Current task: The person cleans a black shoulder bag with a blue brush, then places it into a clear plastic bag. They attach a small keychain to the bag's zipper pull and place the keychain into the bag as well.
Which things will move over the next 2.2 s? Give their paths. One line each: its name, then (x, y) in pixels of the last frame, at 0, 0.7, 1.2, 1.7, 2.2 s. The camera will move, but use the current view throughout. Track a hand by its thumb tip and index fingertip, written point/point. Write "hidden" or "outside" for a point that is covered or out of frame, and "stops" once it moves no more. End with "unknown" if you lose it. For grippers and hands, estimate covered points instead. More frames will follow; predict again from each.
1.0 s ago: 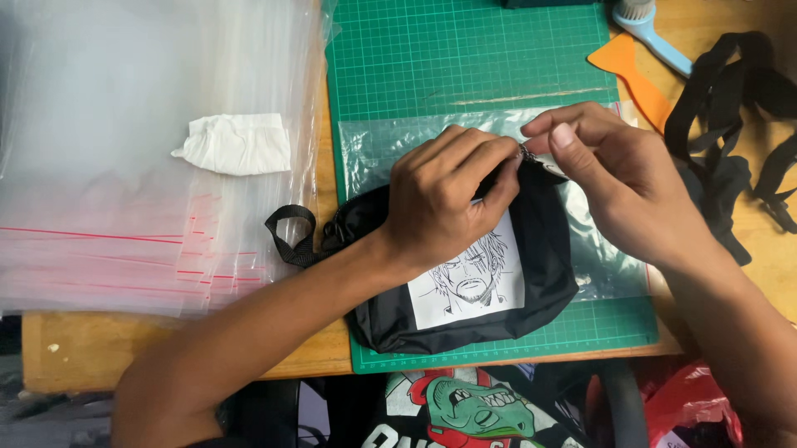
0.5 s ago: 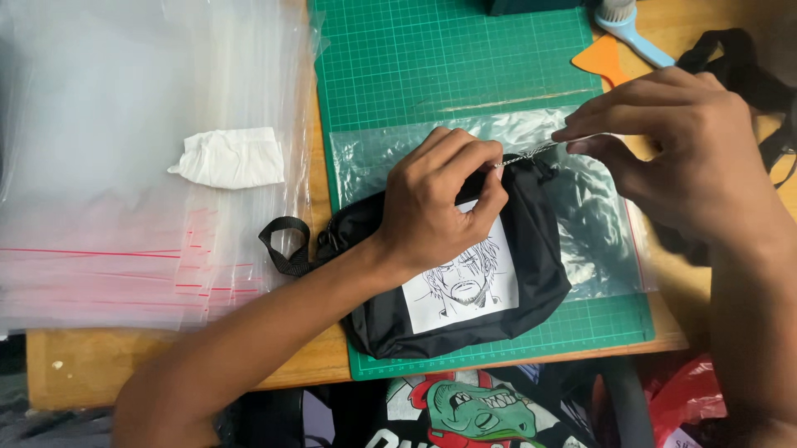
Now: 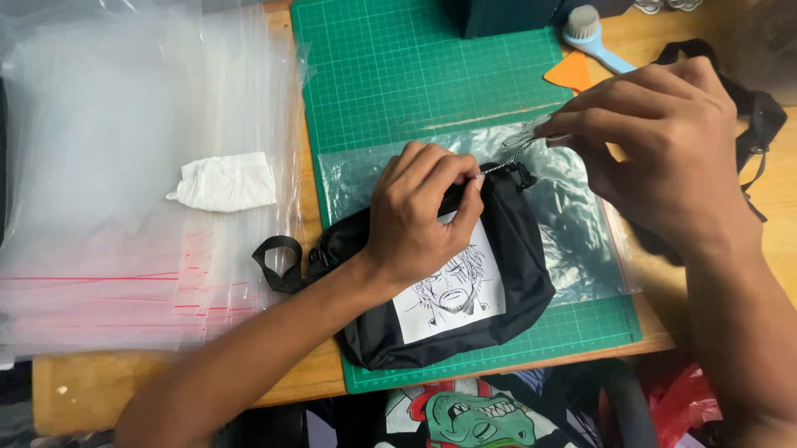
black shoulder bag with printed patch: (436, 271) (472, 259) (458, 248) (454, 243) (452, 234)
skull and crossbones keychain: (538, 132) (629, 129) (526, 152) (525, 154) (535, 160)
left hand: (476, 179)/(472, 179) (531, 252)/(487, 181) (497, 231)/(467, 169) (473, 313)/(443, 212) (467, 347)/(440, 188)
right hand: (556, 111)/(546, 133) (651, 62)/(682, 9) (548, 189)/(524, 148) (533, 201)/(521, 186) (528, 200)/(520, 121)

